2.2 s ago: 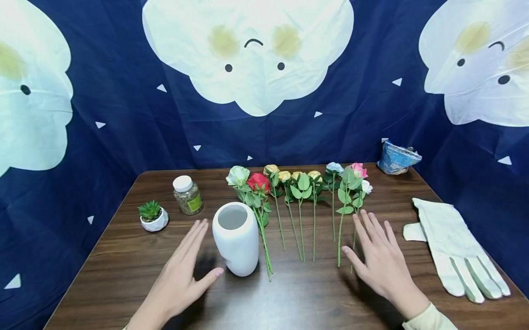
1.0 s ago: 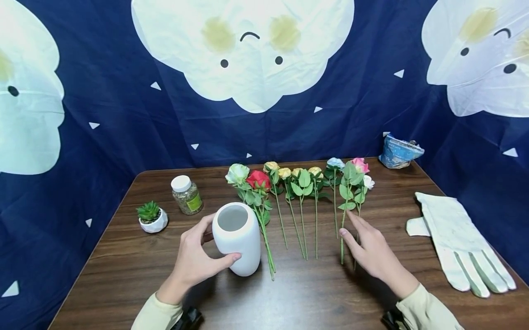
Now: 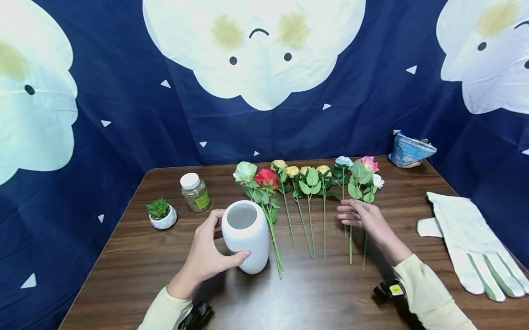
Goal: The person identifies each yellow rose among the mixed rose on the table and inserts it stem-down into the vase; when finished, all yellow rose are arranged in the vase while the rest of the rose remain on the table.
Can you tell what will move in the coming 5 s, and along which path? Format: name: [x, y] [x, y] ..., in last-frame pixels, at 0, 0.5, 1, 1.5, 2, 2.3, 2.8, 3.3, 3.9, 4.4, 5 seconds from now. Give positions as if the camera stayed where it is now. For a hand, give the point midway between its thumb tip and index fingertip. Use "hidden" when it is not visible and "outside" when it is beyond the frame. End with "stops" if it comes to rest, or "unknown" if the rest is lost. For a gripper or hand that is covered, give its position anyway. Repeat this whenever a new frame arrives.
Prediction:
yellow rose: [324, 204] [324, 204] [324, 204] [324, 204] [324, 204] [324, 203] [325, 204] [328, 203] [329, 200] [334, 192] [339, 186]
right hand: [340, 201] [335, 196] [327, 198] [324, 207] [321, 211] [320, 212] [319, 212] [321, 210] [322, 207] [326, 202] [329, 198]

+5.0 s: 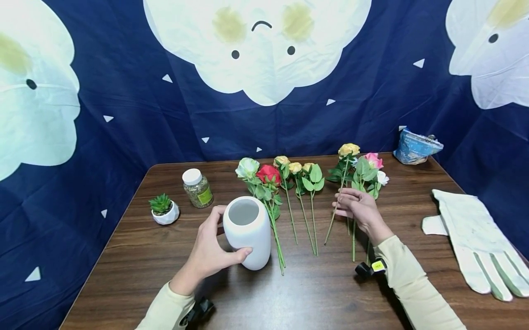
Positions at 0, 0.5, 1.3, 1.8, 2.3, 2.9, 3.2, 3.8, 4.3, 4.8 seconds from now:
yellow rose: [342, 183] [349, 179] [362, 174] [369, 174] [375, 174] [379, 173] stops
right hand: [332, 195] [336, 191] [343, 185] [350, 183] [356, 180] [358, 176] stops

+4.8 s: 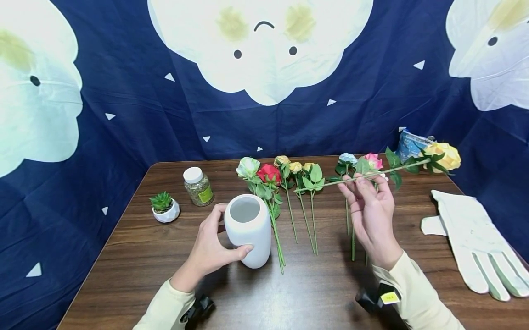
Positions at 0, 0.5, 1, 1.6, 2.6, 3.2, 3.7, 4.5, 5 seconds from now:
yellow rose: [383, 172] [379, 174] [374, 174] [359, 158] [319, 145] [286, 143] [254, 152] [230, 164] [223, 165]
right hand: [356, 175] [352, 177] [347, 180] [333, 169] [284, 167] [258, 170] [240, 177] [224, 189] [221, 190]

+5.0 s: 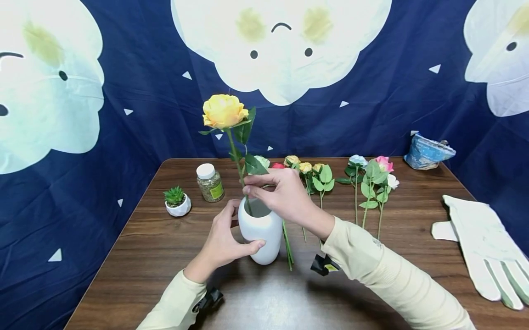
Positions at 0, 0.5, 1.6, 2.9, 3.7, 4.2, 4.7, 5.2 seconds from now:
yellow rose: [237, 162] [233, 169] [250, 196] stops
right hand: [237, 187] [236, 190] [322, 166] [345, 169] [337, 180] [332, 186] [326, 193] [323, 196]

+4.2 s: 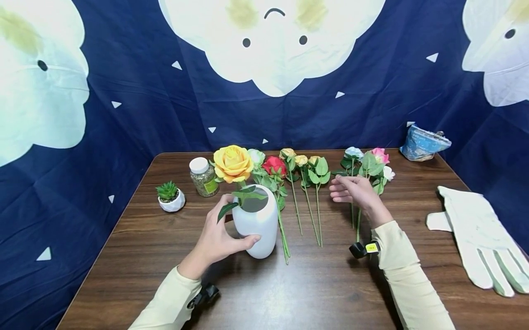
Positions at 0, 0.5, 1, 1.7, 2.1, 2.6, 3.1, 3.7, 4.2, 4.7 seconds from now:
yellow rose: [317, 192] [317, 192] [317, 192] [317, 192] [316, 194] [318, 194] [318, 194] [321, 188] [329, 179] [339, 172]
right hand: [327, 179] [322, 187] [319, 190] [316, 193] [313, 195] [312, 196] [311, 194] [314, 190] [319, 184] [328, 179]

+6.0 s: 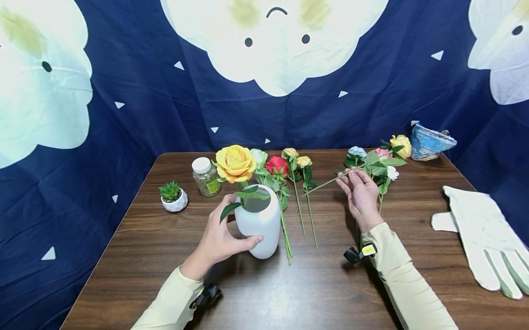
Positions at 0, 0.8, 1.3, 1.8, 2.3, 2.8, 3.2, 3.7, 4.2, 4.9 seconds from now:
yellow rose: [360, 168] [370, 165] [373, 159] [375, 154] [373, 153] [372, 154] [377, 155] [379, 153] [372, 153] [322, 136]
right hand: [344, 170] [354, 166] [354, 161] [353, 158] [351, 155] [345, 159] [345, 160] [346, 159] [332, 162] [286, 158]

